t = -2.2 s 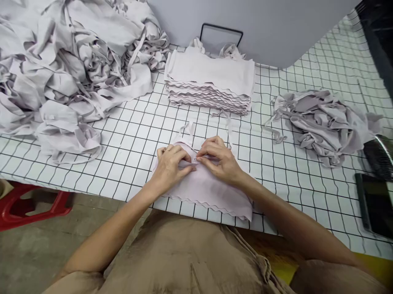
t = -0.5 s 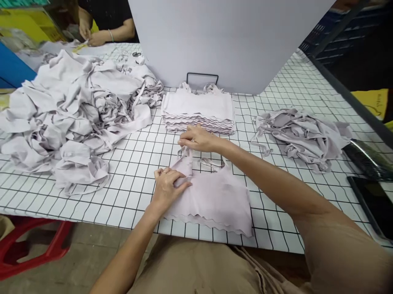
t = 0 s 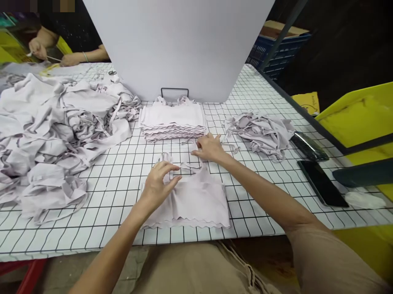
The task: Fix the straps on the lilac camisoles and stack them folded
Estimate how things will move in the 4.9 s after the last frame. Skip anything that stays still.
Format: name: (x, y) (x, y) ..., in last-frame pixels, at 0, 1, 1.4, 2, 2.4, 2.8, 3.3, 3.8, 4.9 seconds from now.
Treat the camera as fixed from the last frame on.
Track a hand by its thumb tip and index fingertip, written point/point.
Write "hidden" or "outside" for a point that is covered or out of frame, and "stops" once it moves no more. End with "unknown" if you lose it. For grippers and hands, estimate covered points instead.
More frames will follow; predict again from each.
lilac camisole: (189, 198) (191, 201) (192, 200) (192, 203) (195, 205) (194, 205) (187, 201) (186, 201) (185, 202)
left hand: (179, 175)/(180, 171) (192, 152)/(179, 142) (208, 151)/(209, 159) (199, 171)/(194, 173) (209, 177)/(201, 178) (207, 175)/(204, 178) (200, 188)/(198, 182) (202, 187)/(201, 188) (200, 187)/(199, 192)
right hand: (191, 150)/(201, 150) (214, 163)/(212, 168) (209, 159)/(206, 163) (213, 153)/(211, 157) (202, 179)/(193, 167) (204, 176)/(201, 176) (209, 176)/(209, 179) (206, 180)/(206, 184) (203, 185)/(204, 189)

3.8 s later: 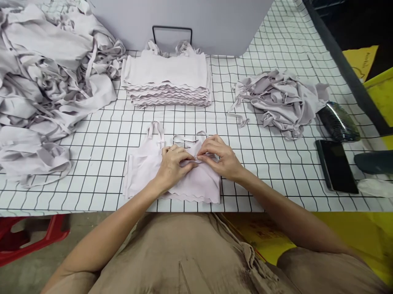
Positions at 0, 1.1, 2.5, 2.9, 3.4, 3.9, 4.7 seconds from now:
lilac camisole: hidden hidden hidden hidden hidden (286, 100) (267, 134)
left hand: (195, 162)/(194, 163) (192, 162)/(191, 167) (196, 164)/(194, 163) (194, 163)/(193, 154) (147, 185)/(143, 162) (135, 186)/(136, 169) (157, 186)/(162, 168)
right hand: (198, 155)/(199, 159) (195, 160)/(196, 164) (199, 146)/(203, 150) (201, 122)/(196, 122) (228, 177)/(223, 154) (299, 80)/(299, 91) (337, 92)/(338, 73)

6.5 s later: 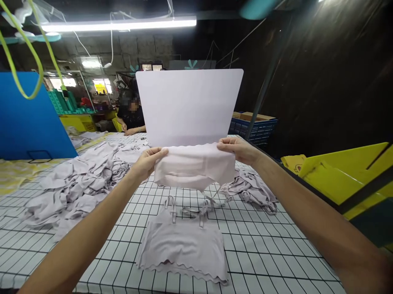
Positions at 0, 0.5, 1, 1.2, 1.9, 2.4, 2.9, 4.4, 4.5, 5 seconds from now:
lilac camisole: (194, 166) (180, 173) (181, 178) (195, 182) (165, 183) (179, 161) (184, 168) (186, 241) (183, 241) (186, 247)
left hand: (169, 150)/(168, 154) (177, 145)/(174, 149) (165, 166)/(166, 162) (187, 160)/(187, 162) (185, 158)/(180, 161) (153, 142)/(150, 143) (153, 156)/(149, 152) (154, 237)/(163, 231) (156, 224)/(162, 219) (169, 194)/(169, 195)
right hand: (218, 144)/(224, 150) (194, 171)/(191, 170) (194, 151)/(200, 160) (180, 158)/(187, 161) (180, 168)/(171, 155) (213, 152)/(217, 158) (213, 157)/(217, 153) (212, 248)/(204, 224) (205, 229)/(199, 215) (174, 187)/(176, 187)

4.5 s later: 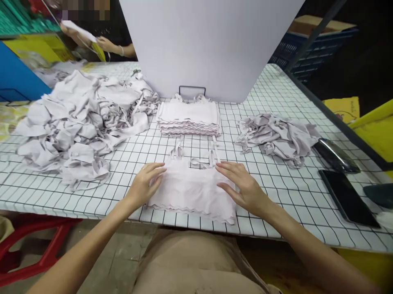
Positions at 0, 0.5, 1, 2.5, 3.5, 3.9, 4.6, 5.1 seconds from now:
left hand: (161, 176)/(168, 172) (175, 145)/(174, 145) (178, 133)/(174, 140) (174, 153)/(175, 159) (176, 157)/(177, 162) (174, 160)/(175, 163) (177, 177)/(174, 177) (177, 177)/(174, 179)
right hand: (219, 184)/(212, 170) (180, 136)/(182, 136) (181, 136)/(182, 136) (178, 153)/(171, 150) (178, 154)/(169, 153) (174, 162)/(171, 160) (175, 171)/(176, 173) (176, 171)/(177, 176)

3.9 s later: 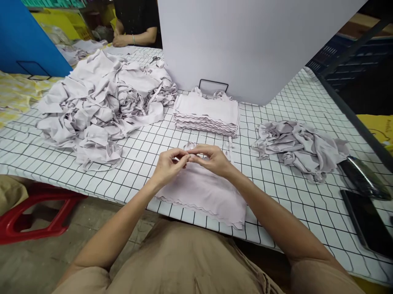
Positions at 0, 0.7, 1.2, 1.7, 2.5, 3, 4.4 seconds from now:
lilac camisole: (203, 193) (202, 194) (201, 194) (203, 193) (200, 186) (200, 189) (217, 193)
left hand: (190, 155)/(190, 158) (187, 172)/(185, 172) (187, 172)/(184, 175) (186, 173)/(183, 173) (182, 189)/(179, 164) (217, 158)/(215, 151) (253, 161)/(247, 165)
right hand: (189, 158)/(186, 155) (187, 167)/(188, 169) (188, 167)/(188, 171) (186, 158)/(194, 161) (208, 209)/(208, 177) (230, 139)/(231, 141) (244, 157)/(242, 153)

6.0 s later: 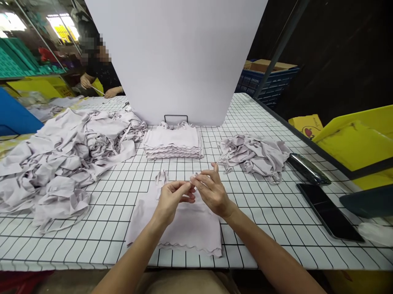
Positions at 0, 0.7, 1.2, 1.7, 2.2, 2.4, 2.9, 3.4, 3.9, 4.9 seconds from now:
left hand: (196, 182)/(195, 188) (190, 195)/(190, 193) (187, 207)/(182, 202) (186, 205)/(184, 208) (186, 205)/(184, 208) (186, 205)/(184, 209) (187, 205)/(185, 208) (188, 207)/(185, 208) (183, 211)/(183, 190) (148, 220)/(154, 203)
right hand: (197, 183)/(187, 180) (193, 186)/(192, 189) (188, 196)/(190, 199) (185, 201)/(186, 204) (185, 201)/(186, 204) (185, 201)/(186, 205) (188, 199)/(189, 206) (186, 192)/(195, 194) (190, 194)/(186, 183) (337, 112)/(327, 116)

